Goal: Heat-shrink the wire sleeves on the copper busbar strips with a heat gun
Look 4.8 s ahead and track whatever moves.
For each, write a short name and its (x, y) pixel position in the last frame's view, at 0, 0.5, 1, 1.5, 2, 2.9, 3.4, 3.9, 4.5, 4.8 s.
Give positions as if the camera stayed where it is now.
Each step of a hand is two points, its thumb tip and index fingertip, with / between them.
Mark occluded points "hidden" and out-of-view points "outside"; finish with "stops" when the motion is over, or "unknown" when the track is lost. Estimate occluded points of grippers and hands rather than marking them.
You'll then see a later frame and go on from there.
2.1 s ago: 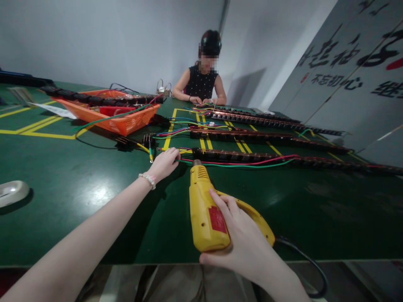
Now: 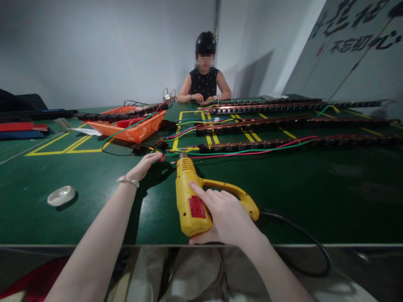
yellow heat gun: (192, 198) (235, 195) (209, 194) (164, 196) (189, 197) (231, 197) (181, 197) (165, 200) (229, 198) (241, 195)
black-wrapped copper busbar strip with colored wires: (282, 144) (284, 144) (287, 144) (287, 143) (287, 143) (289, 144) stops
right hand: (190, 245)/(192, 183) (234, 233)/(238, 180) (201, 236)/(211, 181) (149, 241)/(164, 183) (186, 240)/(190, 183) (230, 237)/(235, 182) (172, 243)/(182, 183) (155, 248)/(166, 185) (231, 242)/(233, 184) (239, 233)/(247, 181)

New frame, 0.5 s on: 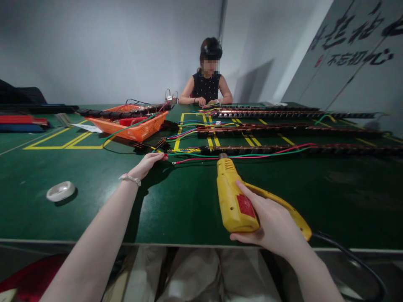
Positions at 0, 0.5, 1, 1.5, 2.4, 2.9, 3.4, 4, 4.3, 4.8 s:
yellow heat gun: (236, 197) (210, 195) (165, 196) (190, 197) (231, 199) (182, 197) (166, 200) (229, 200) (241, 197) (199, 198)
right hand: (234, 234)/(240, 182) (202, 236)/(213, 182) (151, 240)/(167, 182) (187, 239)/(193, 183) (230, 238)/(238, 184) (173, 242)/(185, 183) (157, 247)/(169, 185) (231, 243)/(236, 186) (239, 234)/(249, 184) (192, 242)/(204, 186)

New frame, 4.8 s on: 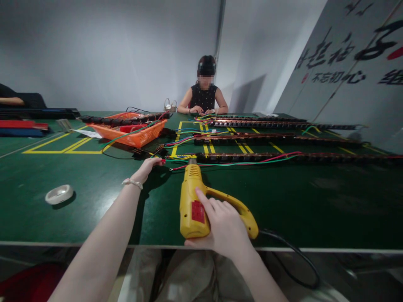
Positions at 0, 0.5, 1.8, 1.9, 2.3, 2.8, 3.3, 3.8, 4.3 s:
yellow heat gun: (194, 202) (155, 202) (208, 200) (199, 201) (159, 204) (168, 203) (211, 202) (215, 199) (168, 198)
right hand: (186, 242)/(198, 189) (138, 245)/(158, 188) (201, 240)/(212, 188) (192, 242)/(203, 188) (145, 248)/(163, 189) (156, 247)/(170, 189) (208, 243)/(214, 189) (207, 235)/(220, 187) (154, 234)/(172, 186)

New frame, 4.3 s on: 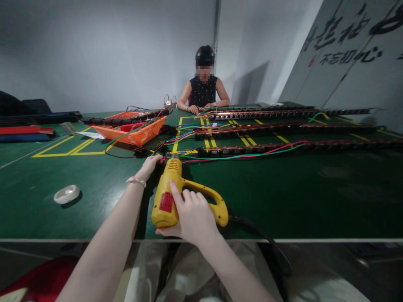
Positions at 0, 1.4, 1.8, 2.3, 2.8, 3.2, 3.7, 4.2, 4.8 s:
yellow heat gun: (169, 194) (219, 198) (185, 197) (159, 197) (186, 202) (224, 201) (224, 201) (195, 200) (180, 201)
left hand: (163, 157)/(161, 162) (162, 156)/(162, 162) (163, 156)/(163, 162) (163, 155)/(163, 161) (162, 155)/(161, 161) (163, 160)/(162, 167) (177, 167)/(176, 166) (177, 159)/(178, 162) (178, 173)/(179, 171)
right hand: (157, 229)/(172, 182) (213, 233)/(224, 184) (172, 235)/(190, 184) (145, 239)/(163, 184) (180, 251)/(189, 188) (220, 239)/(229, 187) (221, 237)/(230, 187) (185, 241)/(201, 187) (168, 243)/(186, 188)

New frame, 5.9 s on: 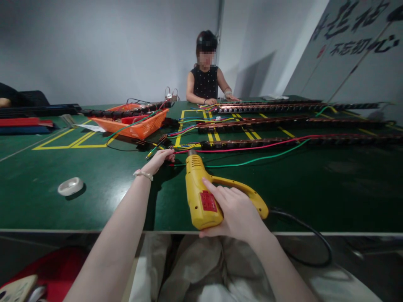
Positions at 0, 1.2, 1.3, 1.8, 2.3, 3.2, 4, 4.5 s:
yellow heat gun: (202, 193) (179, 196) (174, 199) (190, 197) (233, 185) (179, 193) (196, 195) (233, 186)
black-wrapped copper busbar strip with colored wires: (282, 142) (290, 141) stops
right hand: (200, 239)/(206, 179) (167, 240)/(184, 181) (162, 245)/(178, 184) (183, 243)/(192, 183) (227, 217)/(238, 171) (160, 232)/(185, 180) (191, 236)/(200, 181) (231, 221)/(239, 173)

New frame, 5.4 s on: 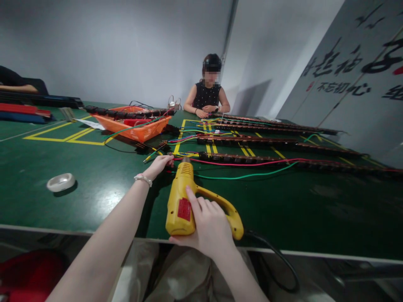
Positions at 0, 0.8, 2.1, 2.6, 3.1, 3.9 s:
yellow heat gun: (182, 200) (204, 198) (229, 194) (230, 195) (229, 194) (216, 195)
black-wrapped copper busbar strip with colored wires: (280, 163) (284, 162) (292, 163) (292, 163) (292, 163) (281, 162)
left hand: (175, 156)/(168, 164) (174, 156)/(168, 164) (158, 176)/(156, 176) unknown
right hand: (170, 238)/(188, 188) (198, 238)/(207, 186) (222, 223)/(236, 185) (222, 222)/(237, 185) (222, 222)/(237, 185) (209, 225)/(224, 182)

